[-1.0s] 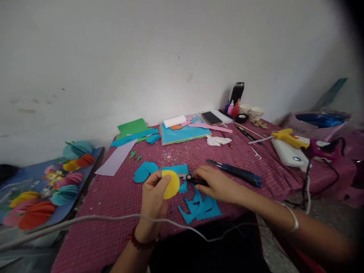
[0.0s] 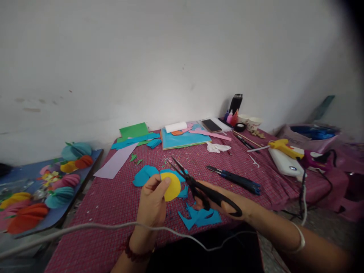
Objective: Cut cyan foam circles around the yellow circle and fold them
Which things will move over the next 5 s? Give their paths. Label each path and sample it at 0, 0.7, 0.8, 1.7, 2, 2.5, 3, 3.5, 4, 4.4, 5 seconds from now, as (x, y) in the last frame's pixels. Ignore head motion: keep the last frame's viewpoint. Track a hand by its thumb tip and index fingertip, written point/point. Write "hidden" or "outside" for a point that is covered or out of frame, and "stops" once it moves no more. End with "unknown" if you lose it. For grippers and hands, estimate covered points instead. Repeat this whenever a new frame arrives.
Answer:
yellow foam semicircle template: (172, 187) (170, 187) (171, 188) (172, 189) (171, 189) (171, 189) (170, 192) (172, 193) (175, 195) stops
black-handled scissors: (191, 181) (184, 185) (184, 185) (185, 186) (184, 185) (185, 186) (188, 187) (190, 187) stops
left hand: (171, 178)/(168, 182) (172, 178)/(166, 185) (173, 178)/(165, 186) (174, 178)/(165, 185) (174, 179)/(166, 186) (173, 180)/(165, 186) (174, 182)/(165, 186) (177, 184)/(169, 187) (179, 186)/(171, 189) stops
right hand: (215, 208)/(193, 195) (196, 211)/(186, 192) (198, 210)/(187, 194) (196, 212)/(188, 194) (198, 212)/(190, 196) (199, 211)/(191, 196) (205, 212)/(195, 197) (208, 210)/(197, 198) (208, 212)/(197, 197) (208, 209)/(198, 197) (208, 208)/(200, 199)

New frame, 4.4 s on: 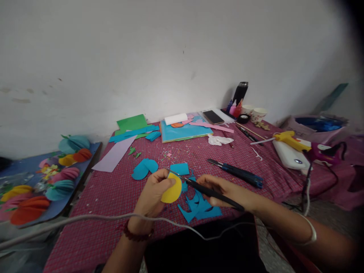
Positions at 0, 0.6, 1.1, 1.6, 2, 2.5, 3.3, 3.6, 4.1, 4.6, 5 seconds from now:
yellow foam semicircle template: (173, 189) (173, 189) (173, 189) (171, 189) (170, 175) (167, 178) (163, 184) (164, 184) (165, 182) (158, 176) (162, 169)
black-handled scissors: (191, 182) (191, 183) (190, 183) (190, 183) (185, 164) (188, 159) (187, 176) (186, 178) (186, 177) (175, 170) (184, 156)
curved cyan foam offcut: (185, 186) (185, 187) (185, 186) (184, 186) (178, 187) stops
left hand: (178, 180)/(170, 183) (179, 180)/(172, 182) (177, 180)/(170, 183) (177, 180)/(169, 182) (168, 173)/(170, 174) (159, 185)/(168, 183) (163, 171)/(164, 172) (164, 170)/(162, 170) (164, 168)/(163, 170) (156, 164)/(154, 167) (147, 159)/(161, 151)
right hand: (209, 206)/(198, 192) (209, 204)/(200, 193) (210, 204)/(200, 195) (207, 203)/(203, 194) (199, 170)/(191, 161) (200, 175)/(193, 156) (204, 193)/(190, 171) (204, 195)/(189, 171) (203, 193)/(187, 172) (190, 183)/(178, 167) (191, 158)/(187, 154)

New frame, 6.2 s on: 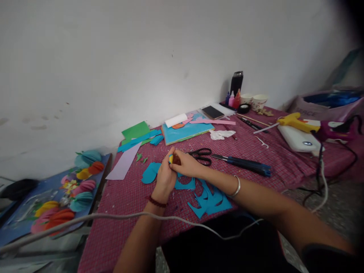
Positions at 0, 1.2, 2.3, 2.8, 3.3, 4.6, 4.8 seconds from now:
yellow foam semicircle template: (171, 159) (175, 160) (180, 153) (193, 146) (189, 146) (184, 161) (183, 159)
cyan foam semicircle piece: hidden (166, 159) (143, 162) (161, 169) (149, 172) stops
cyan foam rectangle: (186, 168) (186, 168) (186, 168) (186, 168) (187, 168) (173, 167) (174, 165)
left hand: (171, 156)/(174, 149) (170, 158)/(170, 160) (148, 160)/(143, 159) (162, 170)/(162, 170) (180, 179)/(186, 172) (168, 165)/(167, 159) (160, 161)/(164, 165)
right hand: (171, 165)/(170, 158) (173, 156)/(173, 153) (178, 154)/(178, 152) (194, 146)/(190, 145) (191, 146)/(187, 146) (179, 161)/(184, 161) (180, 159)/(183, 159)

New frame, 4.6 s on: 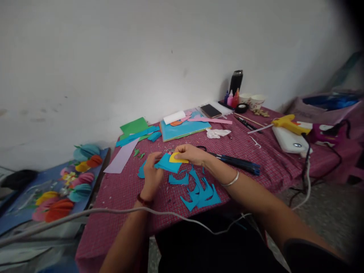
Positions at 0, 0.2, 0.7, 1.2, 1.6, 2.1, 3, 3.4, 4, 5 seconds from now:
yellow foam semicircle template: (177, 158) (178, 156) (179, 157) (175, 160) (173, 159) (171, 158) (173, 155) (173, 157) (172, 157) (174, 167)
left hand: (163, 161)/(162, 155) (155, 156)/(159, 161) (169, 169)/(165, 166) (168, 163)/(165, 168) (172, 166)/(170, 168) (165, 160)/(165, 162) (170, 164)/(163, 148) (169, 163)/(169, 157) (163, 162)/(167, 158) (160, 158)/(160, 157)
right hand: (173, 158)/(178, 158) (174, 155)/(177, 156) (173, 156)/(176, 157) (173, 159)/(174, 160) (172, 162)/(174, 165) (173, 151)/(177, 154) (175, 150)/(176, 152) (175, 152)/(176, 153) (174, 150)/(174, 156) (174, 152)/(177, 156)

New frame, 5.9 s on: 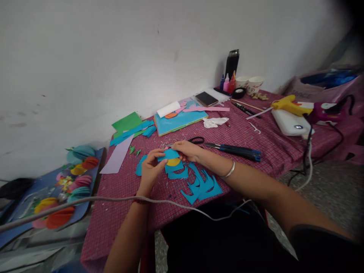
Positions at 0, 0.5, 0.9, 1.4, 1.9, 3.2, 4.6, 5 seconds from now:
cyan foam rectangle: (169, 155) (160, 153) (163, 153) (162, 157) (165, 156) (160, 158) stops
left hand: (166, 160)/(165, 156) (160, 155)/(159, 161) (158, 155)/(163, 157) (159, 155)/(162, 158) (163, 162)/(164, 159) (160, 155)/(160, 161) (158, 155)/(156, 161) (158, 154)/(157, 161)
right hand: (171, 148)/(174, 151) (167, 144)/(169, 153) (165, 147)/(169, 154) (164, 150)/(168, 156) (167, 146)/(171, 153) (165, 154)/(166, 157) (163, 157)/(165, 158) (164, 154)/(166, 158)

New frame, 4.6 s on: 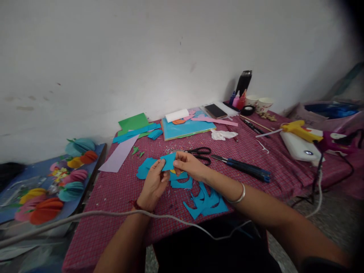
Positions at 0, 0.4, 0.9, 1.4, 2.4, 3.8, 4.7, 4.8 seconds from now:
cyan foam rectangle: (168, 162) (167, 162) (168, 161) (167, 161) (165, 160) (170, 158) (176, 166) (175, 166)
left hand: (166, 160)/(163, 166) (166, 159)/(164, 166) (166, 159)/(163, 166) (166, 159)/(163, 165) (158, 157)/(159, 161) (162, 158)/(166, 161) (173, 165)/(173, 164) (172, 164)/(171, 164)
right hand: (173, 163)/(173, 165) (174, 160)/(174, 165) (174, 160)/(175, 165) (174, 160)/(176, 164) (174, 161)/(178, 162) (180, 158)/(182, 163) (176, 154)/(180, 157) (176, 156)/(179, 159)

